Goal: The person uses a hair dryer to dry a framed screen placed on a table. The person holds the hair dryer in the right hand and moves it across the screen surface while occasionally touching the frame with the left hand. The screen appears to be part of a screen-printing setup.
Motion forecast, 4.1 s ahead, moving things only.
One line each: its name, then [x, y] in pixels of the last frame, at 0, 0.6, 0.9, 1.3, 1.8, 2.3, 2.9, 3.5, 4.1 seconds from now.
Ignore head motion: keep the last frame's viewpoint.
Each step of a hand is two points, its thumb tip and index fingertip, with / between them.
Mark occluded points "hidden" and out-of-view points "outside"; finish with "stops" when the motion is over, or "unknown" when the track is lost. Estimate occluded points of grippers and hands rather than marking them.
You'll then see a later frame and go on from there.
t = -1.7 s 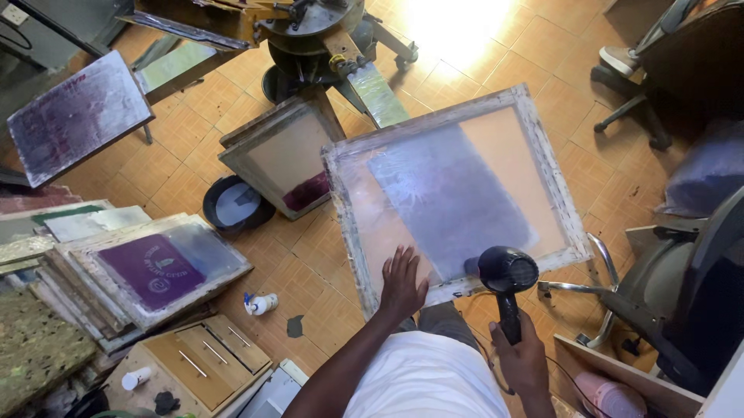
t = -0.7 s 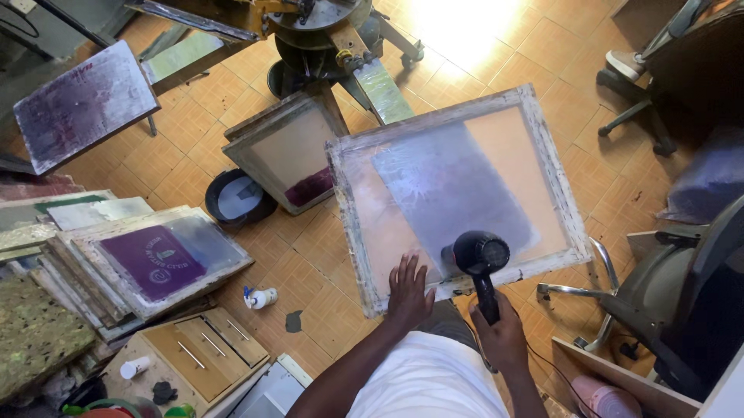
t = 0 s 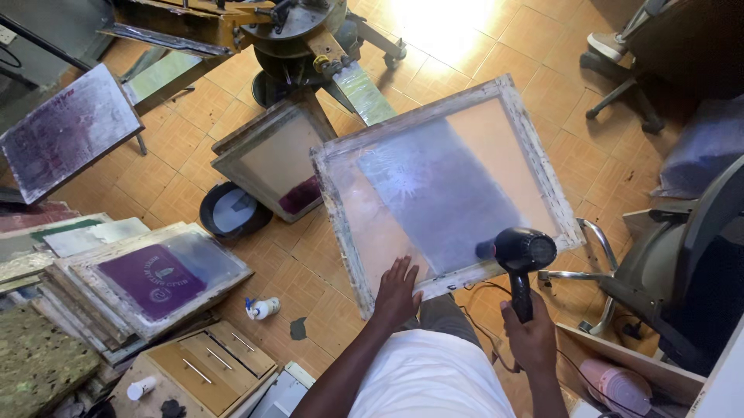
black hair dryer: [521, 259] [506, 229] [497, 237] [479, 243] [500, 267] [493, 242] [489, 234] [517, 234] [581, 221]
left hand: [421, 293]/[417, 266] [418, 296]/[413, 269] [418, 296]/[411, 269] [419, 290]/[412, 269] [437, 277]/[414, 246] [442, 284]/[419, 251] [444, 280]/[420, 249] [464, 266]/[438, 234] [484, 262]/[457, 234]
right hand: [505, 303]/[509, 305] [488, 272]/[493, 271] [483, 279]/[489, 278] [472, 287]/[480, 285] [492, 311]/[502, 303] [484, 285]/[494, 277] [483, 276]/[492, 267] [520, 277]/[526, 275] [574, 266]/[581, 273]

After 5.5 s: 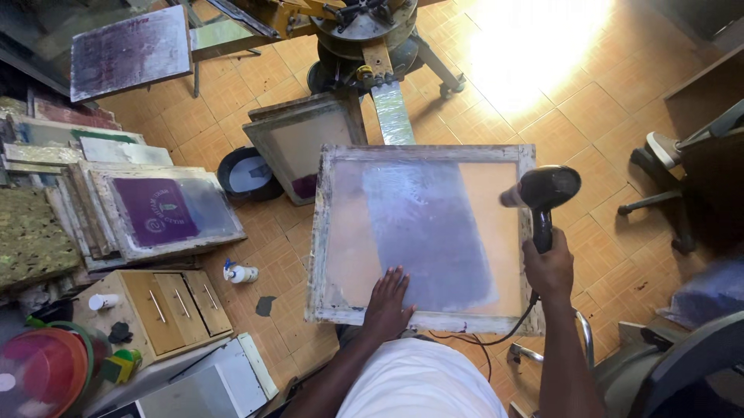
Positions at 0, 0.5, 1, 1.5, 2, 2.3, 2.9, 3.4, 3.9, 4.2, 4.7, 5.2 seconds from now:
black hair dryer: [545, 196] [549, 156] [534, 157] [528, 168] [537, 187] [540, 194] [534, 181] [517, 180] [490, 171] [493, 152] [489, 156] [495, 157]
left hand: [415, 306]/[408, 277] [414, 305]/[410, 277] [412, 304]/[409, 278] [412, 299]/[408, 282] [407, 292]/[407, 277] [406, 290]/[405, 275] [397, 280]/[396, 269] [386, 268]/[358, 247] [385, 270]/[361, 248] [388, 275]/[366, 252] [389, 280]/[373, 257] [390, 282]/[377, 258]
right hand: [530, 243]/[539, 239] [527, 202]/[534, 195] [517, 201]/[528, 195] [510, 211]/[518, 206] [514, 230]/[527, 227] [516, 235]/[524, 233] [508, 226]/[522, 220] [500, 226]/[513, 220] [480, 213]/[493, 206] [481, 196]/[494, 186] [478, 199]/[491, 189] [484, 201]/[498, 191]

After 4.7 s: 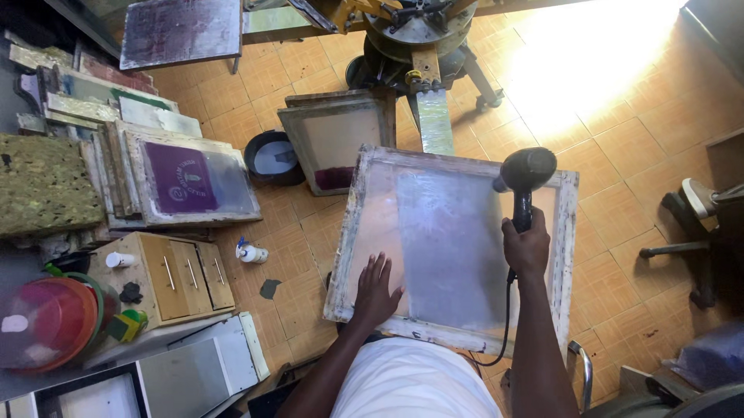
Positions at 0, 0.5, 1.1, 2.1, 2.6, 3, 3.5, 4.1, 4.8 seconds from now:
black hair dryer: [525, 179] [532, 182] [526, 201] [489, 203] [461, 211] [462, 210] [470, 211] [437, 202] [456, 217]
left hand: [403, 286]/[389, 261] [404, 289]/[393, 263] [405, 294]/[396, 269] [409, 298]/[401, 272] [409, 298]/[401, 273] [408, 300]/[401, 274] [409, 299]/[401, 274] [410, 301]/[403, 276] [405, 279]/[399, 264]
right hand: [508, 221]/[523, 213] [513, 224]/[528, 216] [505, 245]/[515, 240] [473, 247]/[478, 241] [446, 258]/[456, 246] [451, 256]/[459, 243] [457, 256]/[468, 244] [433, 247]/[440, 234] [443, 261]/[451, 254]

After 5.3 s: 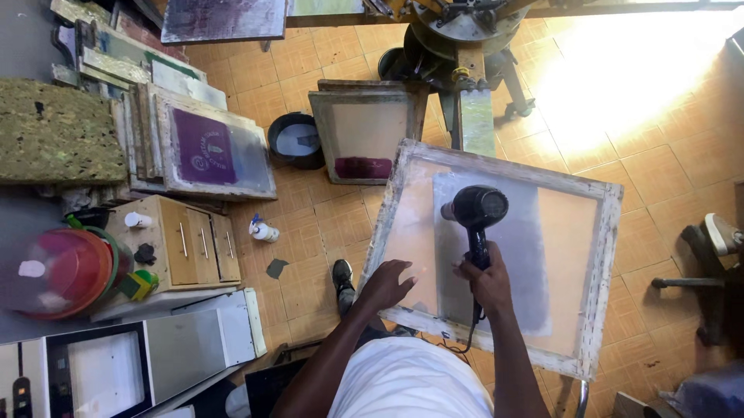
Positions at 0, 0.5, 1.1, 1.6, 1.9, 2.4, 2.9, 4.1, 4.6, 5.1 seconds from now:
black hair dryer: [478, 216] [450, 251] [448, 249] [449, 254] [445, 274] [403, 275] [470, 311] [491, 286] [481, 255] [447, 244]
left hand: [413, 278]/[410, 264] [415, 277]/[411, 262] [412, 278]/[409, 266] [424, 323]/[426, 289] [400, 302]/[375, 270] [385, 317]/[360, 279] [399, 311]/[400, 274] [412, 301]/[423, 272] [396, 302]/[410, 279] [396, 302]/[407, 280]
right hand: [462, 261]/[472, 251] [444, 292]/[453, 286] [443, 293]/[450, 290] [443, 298]/[449, 295] [445, 321]/[449, 316] [405, 320]/[406, 311] [445, 355]/[451, 349] [456, 320]/[461, 325] [453, 291]/[458, 288] [424, 280]/[428, 275]

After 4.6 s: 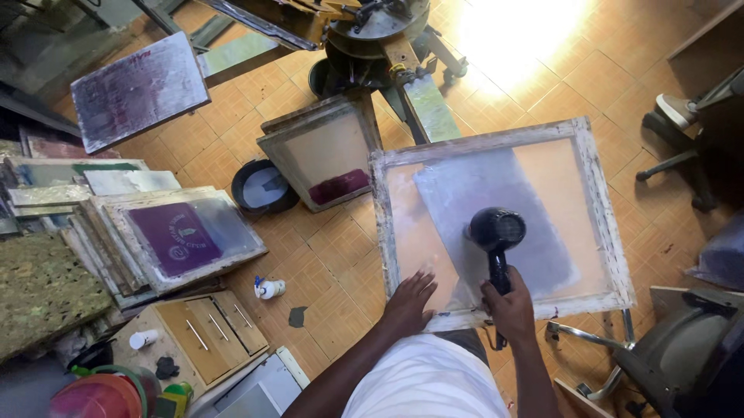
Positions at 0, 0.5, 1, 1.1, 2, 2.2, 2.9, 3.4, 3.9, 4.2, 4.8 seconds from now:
black hair dryer: [495, 238] [460, 242] [419, 211] [418, 210] [429, 227] [433, 227] [420, 218] [419, 222] [446, 221] [434, 218] [437, 197]
left hand: [433, 312]/[436, 284] [433, 312]/[434, 287] [432, 314]/[430, 292] [429, 314]/[427, 295] [363, 267]/[369, 263] [362, 255]/[364, 268] [382, 272]/[378, 277] [352, 347]/[352, 353] [345, 325]/[346, 331] [343, 327]/[344, 332] [344, 333]/[346, 338]
right hand: [485, 283]/[487, 277] [454, 285]/[455, 278] [422, 260]/[422, 250] [419, 260]/[420, 247] [429, 272]/[437, 259] [431, 273]/[439, 262] [421, 262]/[426, 252] [418, 264]/[425, 258] [441, 265]/[450, 268] [430, 262]/[439, 262] [434, 241]/[441, 240]

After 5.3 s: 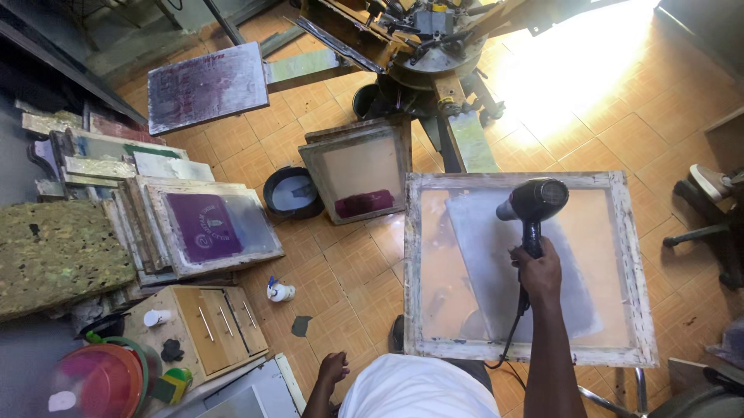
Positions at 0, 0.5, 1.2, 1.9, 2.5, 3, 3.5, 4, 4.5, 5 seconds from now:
black hair dryer: [535, 208] [518, 193] [473, 186] [448, 185] [473, 201] [480, 186] [468, 192] [452, 195] [466, 203] [447, 213]
right hand: [513, 249]/[521, 248] [498, 235]/[502, 229] [463, 230]/[467, 224] [443, 231]/[446, 225] [465, 248]/[469, 241] [470, 234]/[473, 226] [452, 234]/[459, 227] [444, 240]/[446, 230] [455, 249]/[458, 241] [441, 260]/[444, 249]

